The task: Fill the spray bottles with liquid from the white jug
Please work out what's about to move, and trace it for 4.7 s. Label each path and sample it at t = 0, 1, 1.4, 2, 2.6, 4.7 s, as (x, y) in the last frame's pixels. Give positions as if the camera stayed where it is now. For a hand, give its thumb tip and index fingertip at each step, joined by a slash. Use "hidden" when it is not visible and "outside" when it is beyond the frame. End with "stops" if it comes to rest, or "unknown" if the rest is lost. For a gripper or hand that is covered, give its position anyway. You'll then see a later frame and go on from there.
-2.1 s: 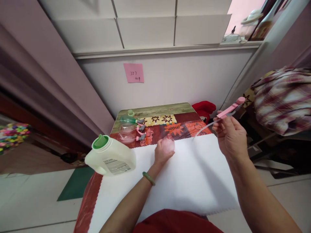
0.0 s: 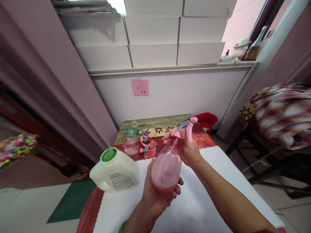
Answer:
pink translucent spray bottle: (166, 168) (166, 169) (165, 171) (164, 171) (164, 170) (177, 167)
pink and grey spray head with tube: (184, 126) (184, 132) (185, 133) (185, 136) (183, 138) (184, 144)
left hand: (156, 158)/(179, 169) (154, 158)/(176, 168) (151, 159)/(174, 170) (150, 161)/(165, 161) (154, 164)/(159, 162) (167, 162)/(176, 164)
right hand: (181, 128)/(173, 136) (179, 134)/(172, 143) (182, 136)/(171, 144) (180, 139)/(172, 147) (178, 141)/(170, 147) (176, 170)/(181, 156)

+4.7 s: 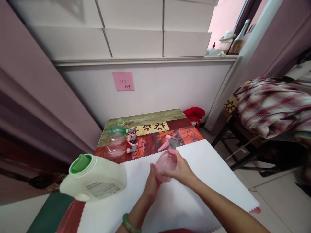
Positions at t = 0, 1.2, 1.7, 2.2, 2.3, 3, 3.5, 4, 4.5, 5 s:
pink translucent spray bottle: (166, 166) hidden (185, 122) stops
pink and grey spray head with tube: (172, 142) hidden (186, 111) stops
pink translucent spray bottle: (116, 150) (116, 150) (116, 150) (128, 145) (138, 143) (153, 163) (162, 170) (157, 179) (152, 169) (158, 179)
pink and grey spray head with tube: (133, 149) (133, 149) (132, 152) (147, 143) (157, 140) (163, 136) (180, 144) (177, 142) (176, 140) (172, 136)
left hand: (154, 164)/(164, 164) (160, 174)/(158, 164) (162, 176)/(159, 164) (161, 175)/(157, 164) (159, 173)/(155, 163) (146, 161)/(150, 157) (163, 179)/(163, 173) (151, 168)/(163, 167) (164, 178)/(138, 161) (148, 168)/(166, 176)

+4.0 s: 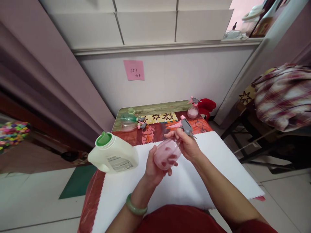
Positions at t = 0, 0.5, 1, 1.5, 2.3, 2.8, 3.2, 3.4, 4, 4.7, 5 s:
pink translucent spray bottle: (167, 154) (162, 147) (167, 157) (161, 157) (164, 142) (166, 142) (167, 143) (167, 143) (172, 142) stops
pink and grey spray head with tube: (185, 126) (185, 125) (181, 121) (192, 129) (202, 137) stops
left hand: (160, 148)/(171, 149) (172, 158)/(149, 141) (157, 148)/(173, 157) (156, 158)/(161, 155) (168, 146)/(160, 138) (171, 151)/(159, 137) (167, 156)/(160, 143) (168, 158)/(162, 145) (157, 169)/(154, 161) (110, 184)/(106, 182) (110, 197)/(108, 194)
right hand: (177, 129)/(179, 139) (177, 122)/(176, 132) (174, 122)/(177, 134) unknown

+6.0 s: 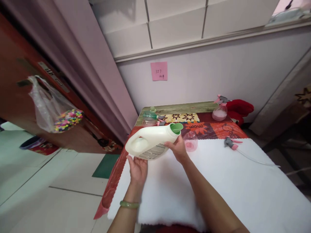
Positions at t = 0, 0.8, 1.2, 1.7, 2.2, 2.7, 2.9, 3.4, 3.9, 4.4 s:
white jug with green spout: (152, 142) (149, 142) (147, 142) (144, 142) (142, 141) (142, 140) (143, 139) (142, 139) stops
left hand: (128, 154)/(139, 146) (133, 143)/(139, 136) (130, 147)/(137, 139) (132, 151)/(136, 144) (136, 150)/(138, 141) (138, 152)/(140, 142) (138, 152)/(140, 142) (133, 152)/(143, 141) (131, 152)/(141, 140) (130, 151)/(139, 139)
right hand: (164, 143)/(169, 129) (168, 142)/(166, 138) (171, 139)/(169, 132) (172, 137)/(169, 132) (172, 138)/(168, 133) (174, 137)/(169, 132) stops

